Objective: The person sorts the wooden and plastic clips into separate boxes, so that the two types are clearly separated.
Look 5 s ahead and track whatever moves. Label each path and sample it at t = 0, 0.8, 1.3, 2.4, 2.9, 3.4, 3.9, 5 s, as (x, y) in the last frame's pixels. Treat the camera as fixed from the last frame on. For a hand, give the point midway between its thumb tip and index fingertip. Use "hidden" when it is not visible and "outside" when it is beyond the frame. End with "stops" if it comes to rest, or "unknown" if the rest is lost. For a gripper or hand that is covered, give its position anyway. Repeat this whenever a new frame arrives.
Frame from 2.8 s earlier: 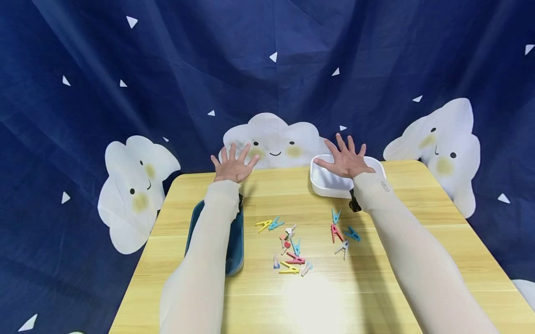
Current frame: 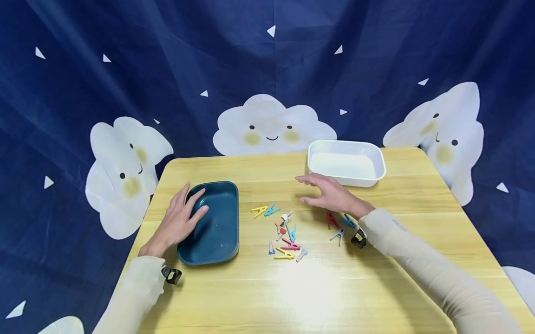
light blue plastic clip: (292, 234) (292, 234) (291, 234) (270, 226) (240, 223) (220, 233) (215, 246) (226, 244)
left hand: (203, 198) (201, 212) (201, 213) unknown
right hand: (297, 190) (291, 221) (292, 231) (274, 224) (245, 223) (223, 233) (217, 243) (235, 241)

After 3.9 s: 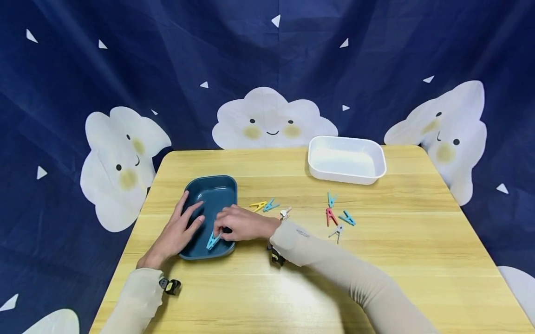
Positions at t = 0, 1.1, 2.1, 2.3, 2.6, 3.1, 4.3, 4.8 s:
light blue plastic clip: (213, 241) (225, 240) stops
red plastic clip: (289, 242) (289, 242) (289, 242) (289, 242) (289, 241) (289, 240) (237, 221) (214, 227)
right hand: (215, 239) (234, 237) (280, 236) (284, 240) (289, 244) (291, 241) (238, 222) (215, 227)

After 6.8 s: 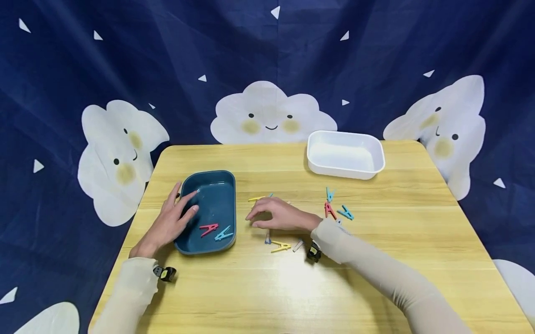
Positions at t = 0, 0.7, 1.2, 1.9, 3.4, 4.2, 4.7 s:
yellow plastic clip: (281, 247) (281, 247) (281, 247) (281, 245) (227, 209) (208, 218) (218, 219)
right hand: (248, 224) (275, 229) (282, 243) (283, 244) (231, 208) (209, 215) (208, 215)

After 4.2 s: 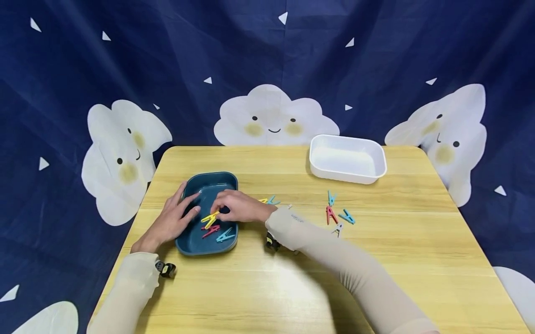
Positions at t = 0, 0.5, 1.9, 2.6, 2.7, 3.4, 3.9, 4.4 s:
right hand: (211, 216) (210, 216) (289, 207) (331, 210) (335, 211) (352, 219) stops

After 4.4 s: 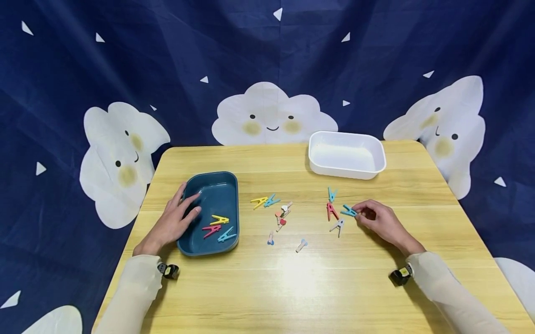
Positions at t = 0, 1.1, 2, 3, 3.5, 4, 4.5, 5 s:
light blue plastic clip: (349, 212) (336, 197) (278, 191) (225, 199) (214, 204) (211, 208) (217, 209) (217, 209)
right hand: (355, 214) (341, 198) (281, 190) (227, 196) (215, 201) (211, 205) (211, 203) (233, 199)

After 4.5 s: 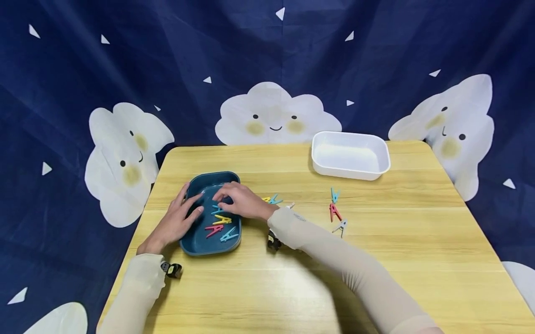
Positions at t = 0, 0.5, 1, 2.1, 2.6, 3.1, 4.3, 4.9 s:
pale lavender plastic clip: (341, 227) (341, 227) (341, 227) (341, 227) (341, 226) (338, 227) (306, 215) (277, 205)
right hand: (214, 203) (235, 199) (272, 200) (342, 214) (345, 221) (344, 226) (313, 214) (282, 204)

